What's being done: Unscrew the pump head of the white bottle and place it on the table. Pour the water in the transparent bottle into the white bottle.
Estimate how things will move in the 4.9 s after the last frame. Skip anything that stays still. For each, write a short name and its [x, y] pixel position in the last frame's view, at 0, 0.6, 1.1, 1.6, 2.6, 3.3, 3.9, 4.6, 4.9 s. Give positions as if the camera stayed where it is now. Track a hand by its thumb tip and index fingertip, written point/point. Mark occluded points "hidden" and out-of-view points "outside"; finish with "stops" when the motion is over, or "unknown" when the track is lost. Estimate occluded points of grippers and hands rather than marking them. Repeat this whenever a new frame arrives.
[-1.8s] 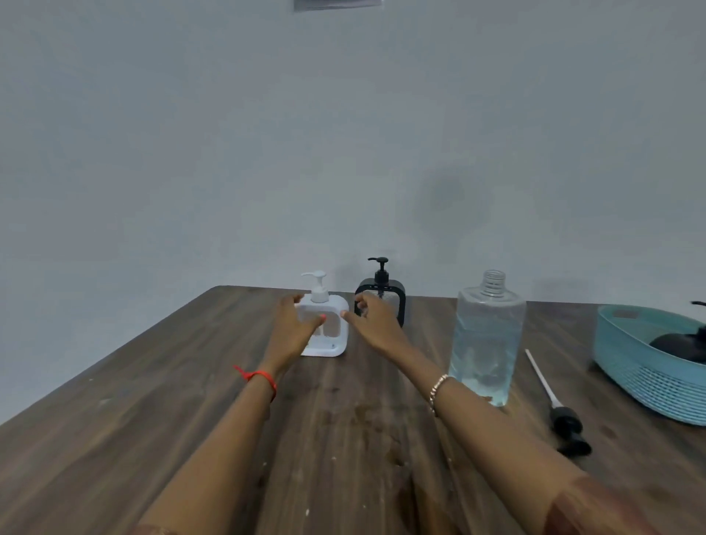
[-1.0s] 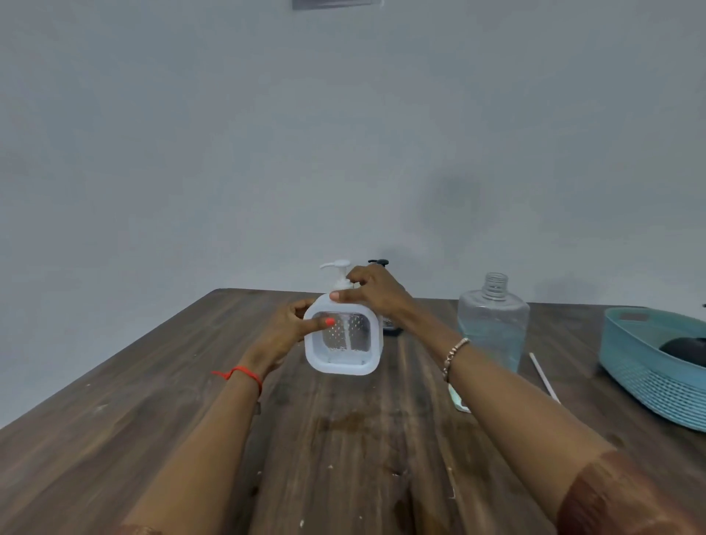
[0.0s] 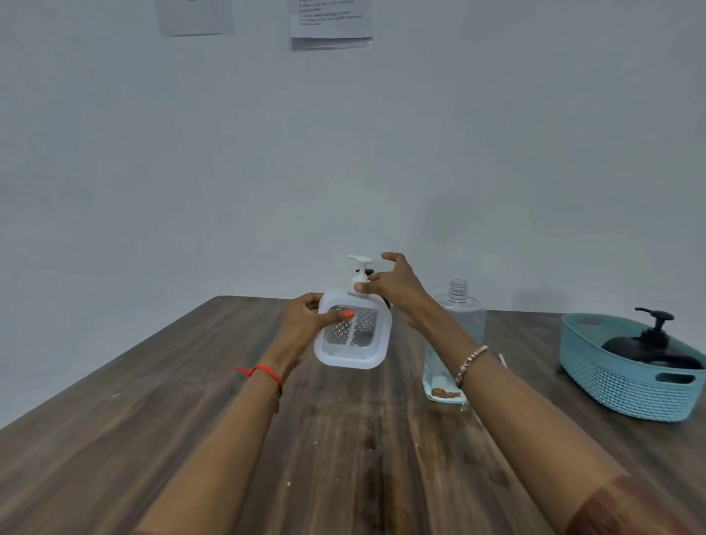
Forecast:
white square bottle: [353, 330] [343, 340] [314, 334] [338, 323] [381, 328] [380, 318] [379, 321] [380, 328] [381, 331]
white pump head: [360, 272] [360, 266] [379, 330] [370, 402] stops
transparent bottle: [455, 345] [455, 345] [455, 345] [455, 345] [458, 336] [468, 311] [470, 307] stops
left hand: [352, 315]/[340, 301] [340, 326]/[331, 311] [312, 319]/[293, 308] [335, 307]/[315, 295] [387, 318]/[362, 300] [392, 316]/[364, 294] [390, 318]/[361, 294] [392, 321]/[360, 298] [392, 326]/[361, 303]
right hand: [354, 288]/[380, 258] [355, 290]/[362, 260] [372, 344]/[369, 326] [397, 372]/[373, 364] [437, 339]/[457, 306] [454, 322]/[446, 274] [456, 319]/[443, 271] stops

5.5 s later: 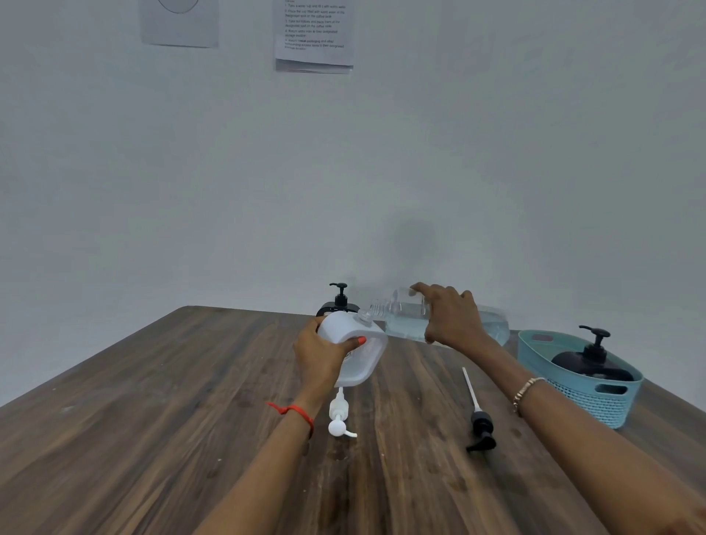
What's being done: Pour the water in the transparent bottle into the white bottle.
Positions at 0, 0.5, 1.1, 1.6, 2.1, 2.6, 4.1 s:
white square bottle: [354, 345] [355, 346] [354, 349] [351, 350] [349, 351] [351, 353] [353, 360]
transparent bottle: [443, 319] [445, 318] [444, 317] [442, 317] [441, 317] [442, 317] [429, 330]
left hand: [366, 338]/[337, 319] [366, 339]/[339, 320] [366, 340]/[338, 322] [361, 340]/[335, 324] [358, 342]/[331, 327] [360, 342]/[333, 329] [363, 347]/[336, 335]
right hand: [431, 328]/[411, 289] [433, 328]/[413, 288] [433, 331]/[411, 289] [430, 331]/[408, 288] [427, 332]/[406, 288] [430, 332]/[408, 289] [416, 347]/[407, 299]

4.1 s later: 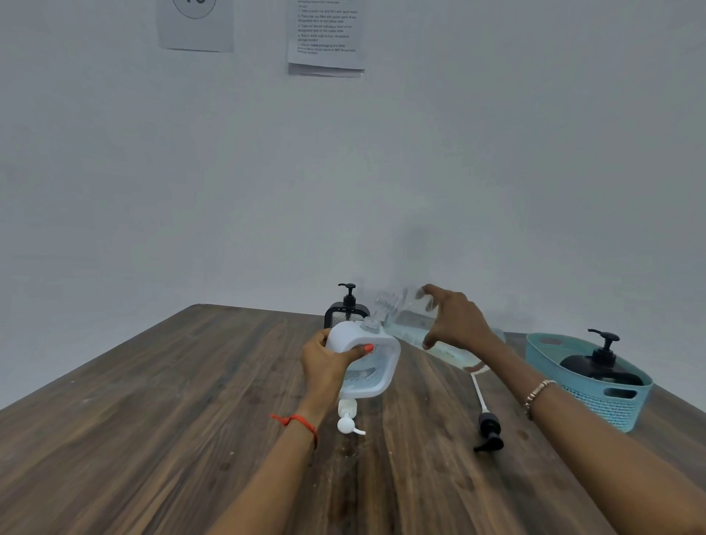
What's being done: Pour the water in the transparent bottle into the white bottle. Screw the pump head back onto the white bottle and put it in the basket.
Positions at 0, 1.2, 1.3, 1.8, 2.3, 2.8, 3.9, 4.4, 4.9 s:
white square bottle: [363, 359] [338, 347] [334, 346] [321, 345] [329, 341] [346, 345] [366, 342] [366, 344] [369, 349]
white pump head: [347, 413] [347, 413] [347, 413] [349, 406] [403, 232] [376, 246] [372, 286] [373, 289] [379, 293]
transparent bottle: [438, 330] [434, 359] stops
left hand: [372, 346]/[346, 334] [336, 335]/[324, 324] [334, 334]/[320, 323] [322, 332]/[306, 321] [330, 328]/[314, 318] [347, 333]/[331, 320] [363, 326]/[350, 310] [363, 330]/[352, 311] [365, 337]/[356, 315]
right hand: [424, 347]/[417, 300] [429, 317]/[450, 295] [409, 343]/[399, 335] [356, 407]/[343, 395] [393, 233]/[395, 236] [367, 252]/[373, 263] [363, 304]/[370, 286] [364, 305]/[371, 289] [361, 311]/[360, 297]

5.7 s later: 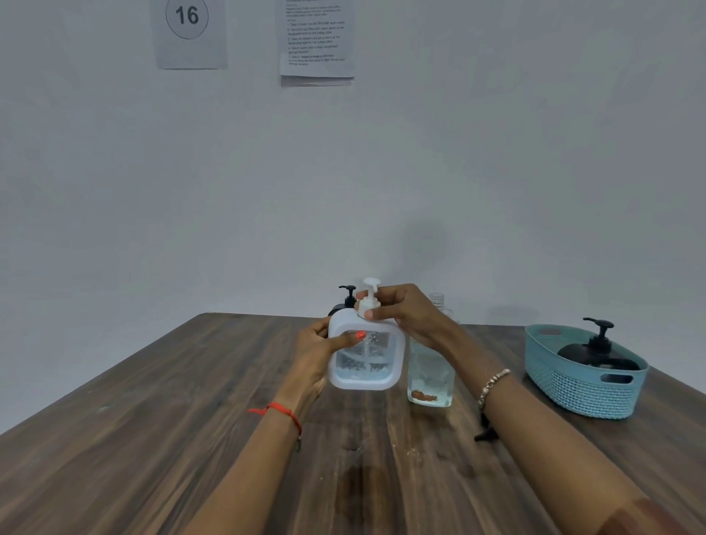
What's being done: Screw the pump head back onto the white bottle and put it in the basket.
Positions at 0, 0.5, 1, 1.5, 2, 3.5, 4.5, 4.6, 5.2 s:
white square bottle: [366, 350] [365, 353] [366, 349] [368, 353] [387, 338] [570, 321] [564, 343] stops
white pump head: [370, 297] [369, 299] [367, 297] [373, 298] [389, 285] [574, 288] [574, 326] stops
left hand: [363, 338]/[353, 318] [366, 340]/[353, 323] [360, 338]/[352, 318] [374, 338]/[359, 325] [386, 320]/[373, 306] [565, 317]/[555, 303] [554, 350]/[558, 344] [554, 347]/[551, 339] [574, 354]/[565, 345]
right hand: [364, 316]/[356, 302] [353, 311]/[362, 312] [360, 309]/[358, 299] [364, 307]/[368, 298] [402, 324]/[404, 296] [593, 316]/[598, 302] [616, 346]/[604, 344] [612, 336]/[603, 336] [598, 321]/[582, 320]

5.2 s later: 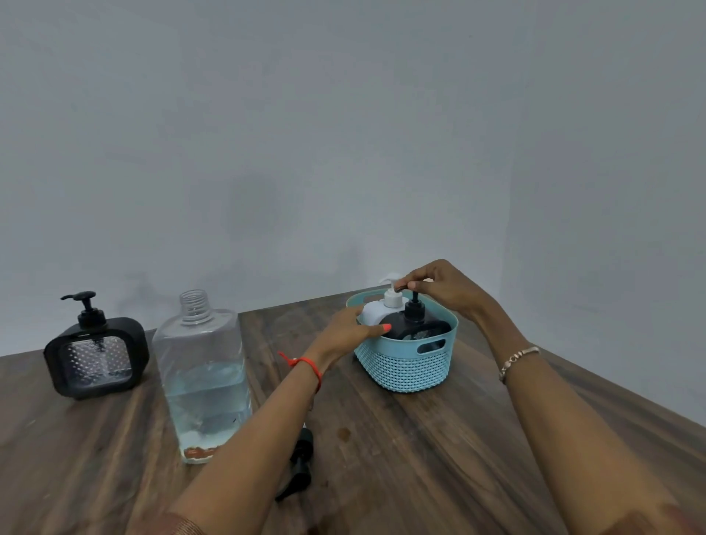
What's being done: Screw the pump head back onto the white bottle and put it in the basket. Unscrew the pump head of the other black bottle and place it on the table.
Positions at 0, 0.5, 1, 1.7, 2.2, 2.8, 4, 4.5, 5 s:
black square bottle: [97, 357] [97, 357] [97, 357] [97, 357] [82, 371] [23, 423] outside outside outside
black pump head: [88, 309] [88, 309] [88, 309] [88, 309] [78, 313] outside outside outside [27, 510]
left hand: [392, 328]/[385, 316] [356, 295]/[341, 266] outside [75, 368]/[39, 349] [63, 372]/[63, 354] outside outside outside outside
right hand: [411, 284]/[397, 285] [352, 269]/[343, 268] outside/[28, 244] [58, 338]/[115, 302] [49, 323]/[72, 328] outside outside outside [12, 529]/[10, 507]

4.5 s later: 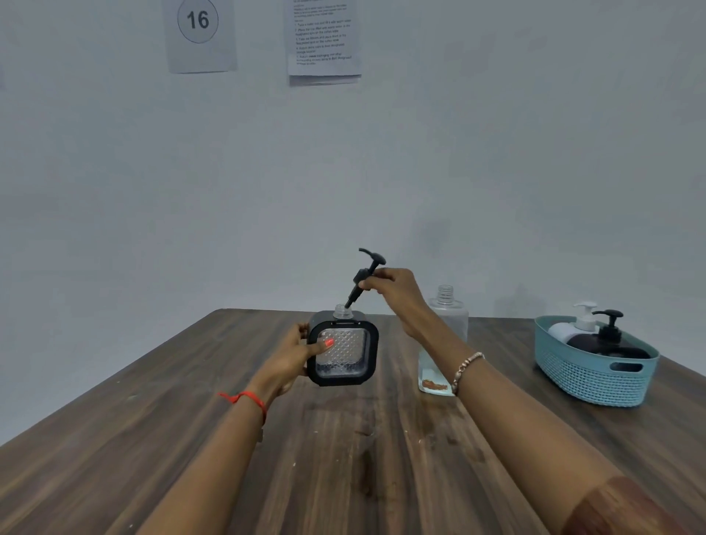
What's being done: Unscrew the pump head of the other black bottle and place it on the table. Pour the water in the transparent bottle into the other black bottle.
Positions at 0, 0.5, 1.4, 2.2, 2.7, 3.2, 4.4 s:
transparent bottle: [443, 343] [443, 343] [443, 343] [441, 336] [456, 305] [463, 307] [467, 304]
black square bottle: [342, 349] [308, 350] [359, 323] [379, 330] [380, 325] [387, 323] [391, 329]
black pump head: [365, 272] [375, 370] [380, 402] stops
left hand: [329, 341]/[322, 328] [308, 343]/[298, 343] [356, 321]/[342, 306] [372, 330]/[359, 310] [382, 328]/[363, 311] [388, 325]/[374, 306] [393, 331]/[383, 313]
right hand: [362, 285]/[357, 280] [370, 376]/[368, 366] [446, 307]/[480, 283] [425, 333]/[436, 309] [429, 309]/[442, 271] [448, 304]/[438, 268] [458, 307]/[437, 277]

